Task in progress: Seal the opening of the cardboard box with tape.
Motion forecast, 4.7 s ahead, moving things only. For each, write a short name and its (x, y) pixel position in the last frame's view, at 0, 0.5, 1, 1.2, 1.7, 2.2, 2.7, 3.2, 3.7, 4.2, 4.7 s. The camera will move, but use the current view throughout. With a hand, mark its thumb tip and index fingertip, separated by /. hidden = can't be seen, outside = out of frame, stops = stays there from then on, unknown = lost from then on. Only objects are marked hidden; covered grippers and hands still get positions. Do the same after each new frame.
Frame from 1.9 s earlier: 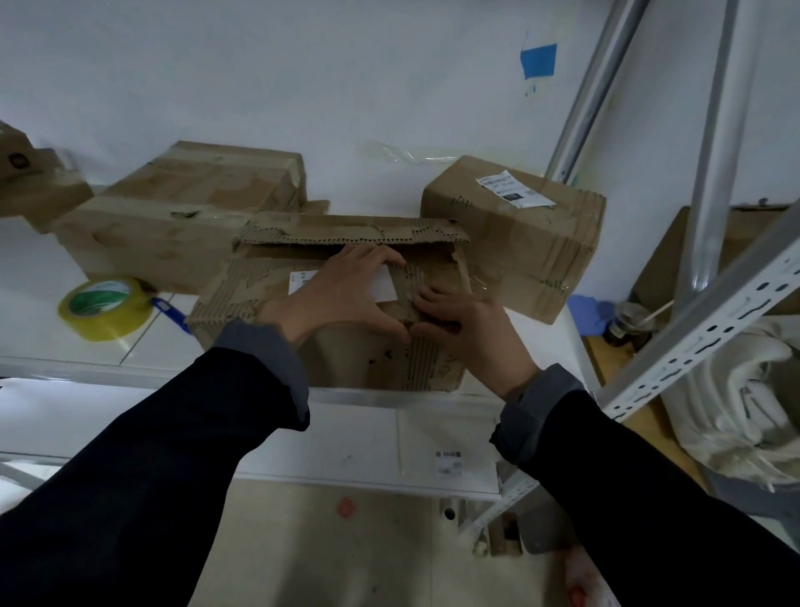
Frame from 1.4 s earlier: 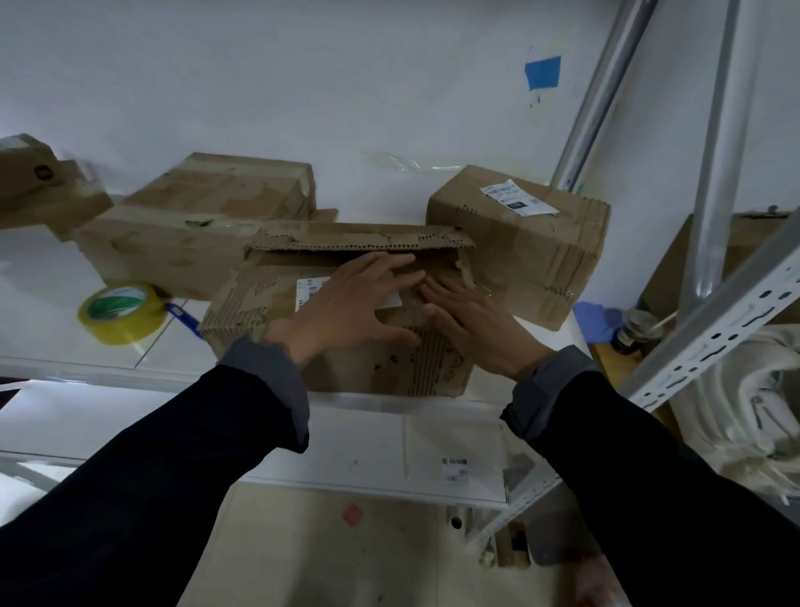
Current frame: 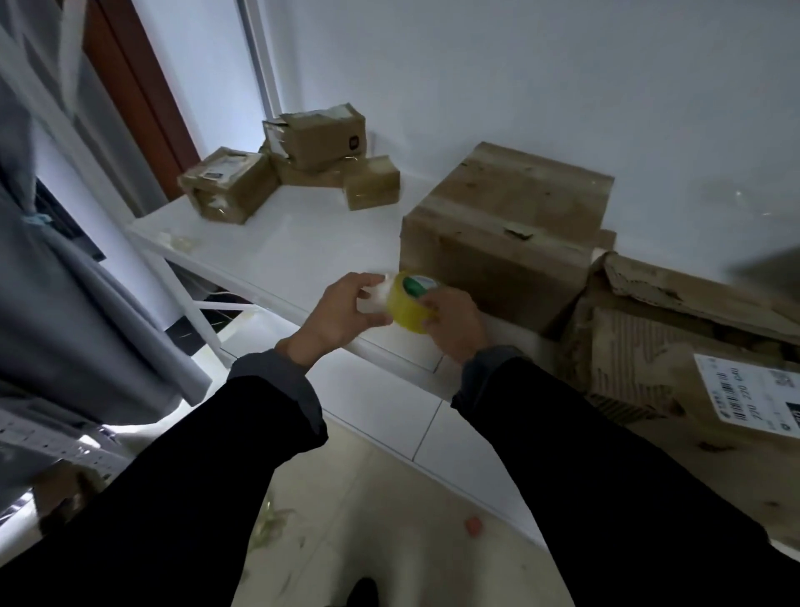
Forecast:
yellow packing tape roll: (412, 302) (414, 314) (410, 320) (416, 314) (408, 321) (402, 314) stops
blue pen-style cutter: hidden hidden hidden hidden hidden hidden (462, 348) (431, 370) (450, 370) (456, 320) (409, 278)
left hand: (388, 319)/(382, 283) (380, 294)/(386, 287) (376, 297)/(378, 300) (372, 270)/(378, 275) (393, 230)/(395, 236) (407, 299)/(410, 225) (407, 288)/(406, 224) (407, 285)/(406, 224) (408, 285)/(407, 226) (408, 284)/(408, 221) (412, 295)/(411, 221)
right hand: (429, 316)/(419, 305) (431, 337)/(429, 322) (428, 344)/(425, 330) (422, 324)/(420, 317) (401, 291)/(409, 300) (442, 306)/(450, 318) (478, 317)/(473, 309) (454, 336)/(464, 332) (459, 322)/(469, 317) (456, 335)/(466, 330) (422, 281)/(424, 281)

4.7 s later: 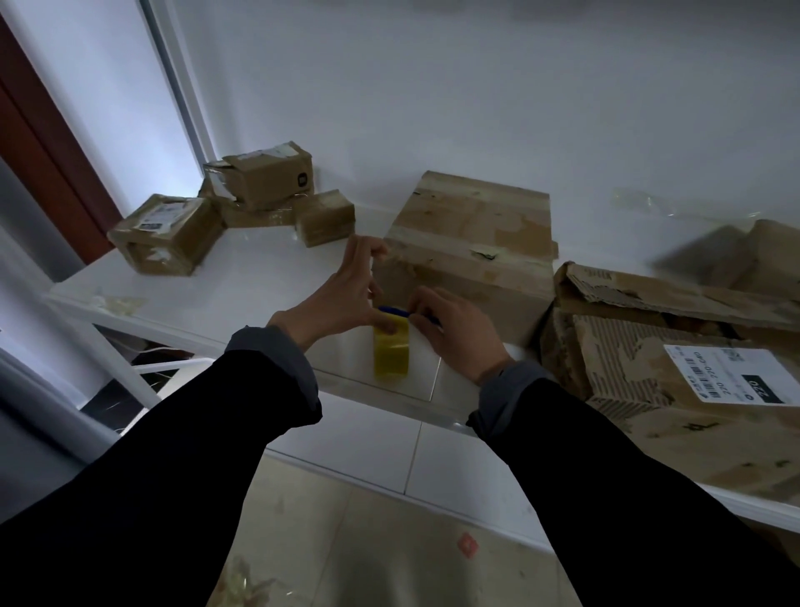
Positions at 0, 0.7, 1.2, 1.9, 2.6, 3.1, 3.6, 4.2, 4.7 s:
blue pen-style cutter: (402, 313) (399, 310) (401, 311) (428, 312) hidden hidden hidden (475, 356) (475, 356)
cut strip of clear tape: hidden hidden hidden hidden (384, 280) (329, 248) (391, 249) (402, 259) (380, 276)
left hand: (401, 328)/(390, 255) (400, 323)/(390, 257) (398, 323)/(389, 258) (399, 327)/(387, 257) (390, 303)/(378, 265) (343, 250)/(338, 250) (394, 322)/(382, 255) (391, 309)/(392, 265) (382, 321)/(368, 267)
right hand: (411, 314)/(413, 313) (406, 307)/(409, 306) (407, 307)/(411, 305) (437, 309)/(441, 303) (399, 308)/(397, 305) (397, 322)/(393, 309) (399, 330)/(395, 315) (401, 339)/(402, 315) (399, 345)/(398, 334)

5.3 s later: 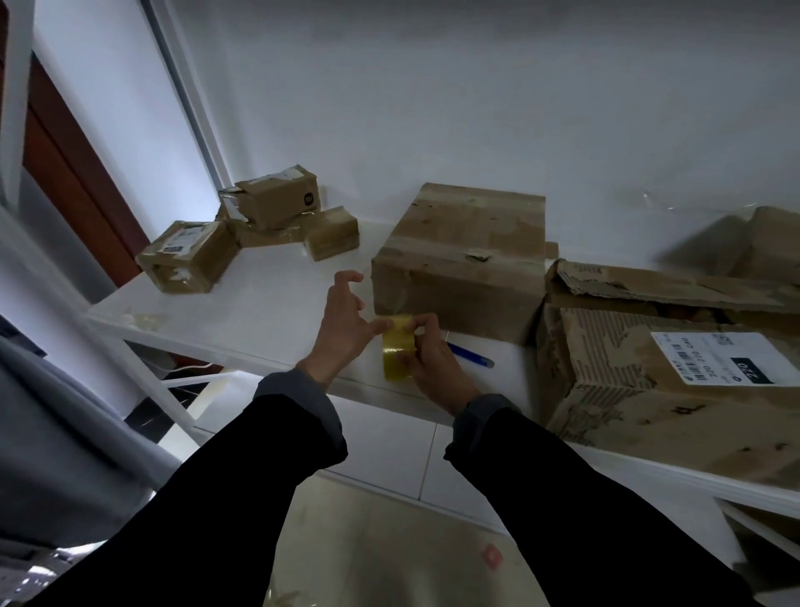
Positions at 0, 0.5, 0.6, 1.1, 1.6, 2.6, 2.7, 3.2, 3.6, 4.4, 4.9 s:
yellow packing tape roll: (399, 348) (399, 336) (394, 324) (386, 340) (405, 342) stops
cut strip of clear tape: (379, 288) (356, 290) (339, 293) (317, 289) (464, 290) outside outside outside outside outside outside
left hand: (395, 320)/(362, 275) (376, 309)/(342, 280) (353, 298)/(335, 286) (328, 284)/(314, 282) (457, 278)/(441, 270) outside outside outside outside outside outside
right hand: (402, 351)/(408, 330) (406, 349)/(416, 325) (401, 340)/(406, 315) (383, 345)/(382, 324) (469, 310)/(475, 310) outside outside outside outside outside outside

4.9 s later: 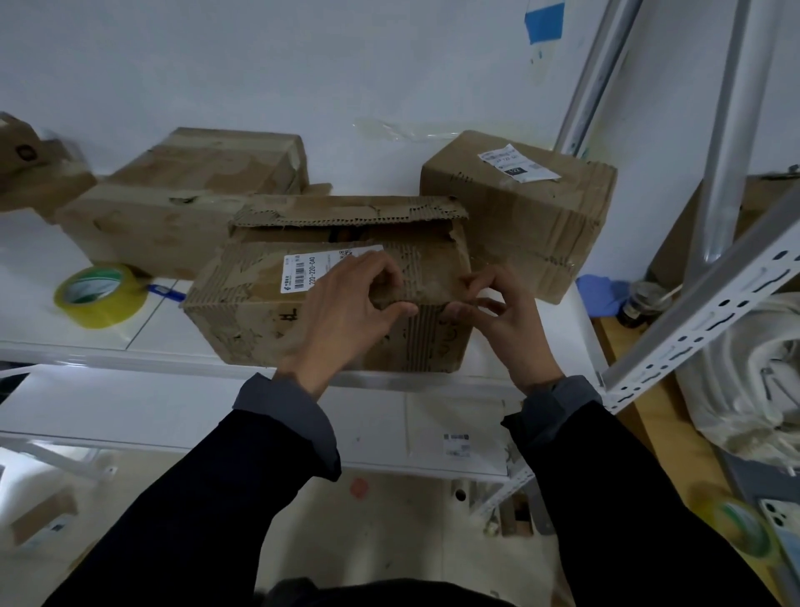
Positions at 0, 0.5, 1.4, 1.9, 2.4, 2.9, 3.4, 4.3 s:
left hand: (421, 305)/(397, 288) (417, 298)/(392, 295) (376, 286)/(366, 259) (417, 314)/(406, 303) (418, 313)/(422, 299) (403, 310)/(403, 293) (39, 227)/(65, 242) (11, 288)/(26, 271)
right hand: (449, 305)/(466, 300) (454, 290)/(467, 300) (463, 291)/(456, 290) (456, 310)/(457, 290) (451, 312)/(457, 302) (434, 301)/(444, 297) (135, 249)/(127, 249) (105, 313)/(103, 298)

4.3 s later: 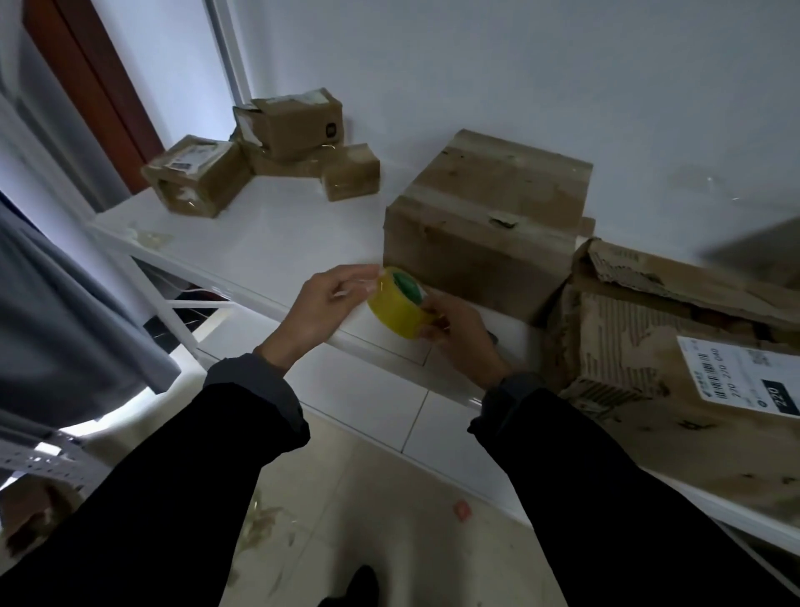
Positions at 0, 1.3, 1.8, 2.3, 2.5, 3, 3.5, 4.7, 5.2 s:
yellow packing tape roll: (401, 302) (646, 281) outside outside outside outside outside outside outside
left hand: (372, 288)/(378, 272) (570, 145)/(575, 150) outside outside outside outside outside outside outside
right hand: (425, 329)/(423, 312) (672, 221)/(651, 255) outside outside outside outside outside outside outside

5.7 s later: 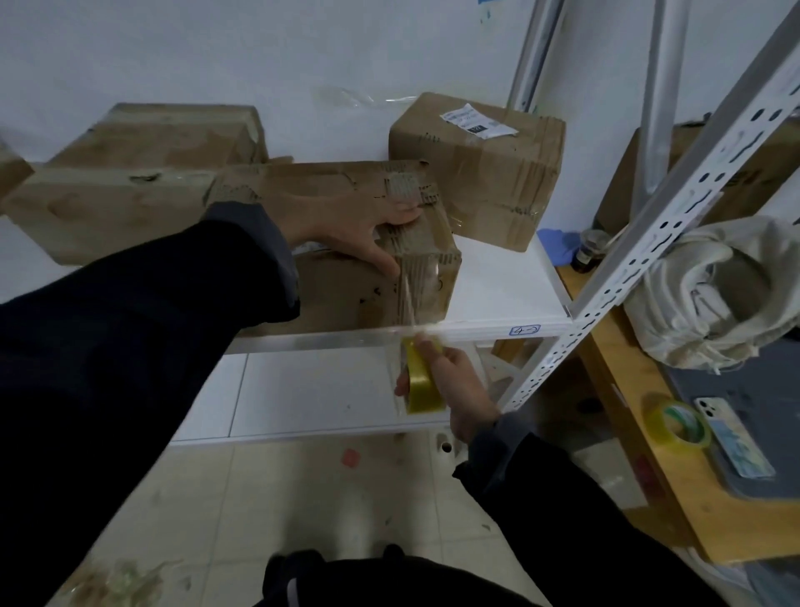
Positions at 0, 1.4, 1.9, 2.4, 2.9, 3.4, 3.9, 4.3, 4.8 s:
cardboard box with torn flap and white label: (331, 250) (344, 213) (350, 202) (346, 202) (353, 206) (350, 204) (349, 198) stops
yellow packing tape roll: (422, 374) (464, 304) (472, 179) (465, 121) (465, 222) (437, 301) (432, 291) stops
left hand: (404, 270)/(419, 204) (250, 154)/(176, 139) (375, 178)/(343, 80) (416, 203)/(433, 126) (427, 188)/(438, 110) (421, 189)/(438, 113) (455, 201)/(436, 134) (416, 223)/(373, 114) (275, 191)/(225, 193)
right hand: (418, 330)/(404, 352) (484, 211)/(479, 243) (485, 163)/(486, 188) (450, 139)/(444, 138) (460, 199)/(451, 221) (434, 264)/(428, 285) (427, 252)/(431, 263) (465, 237)/(474, 247) (453, 222)/(457, 217)

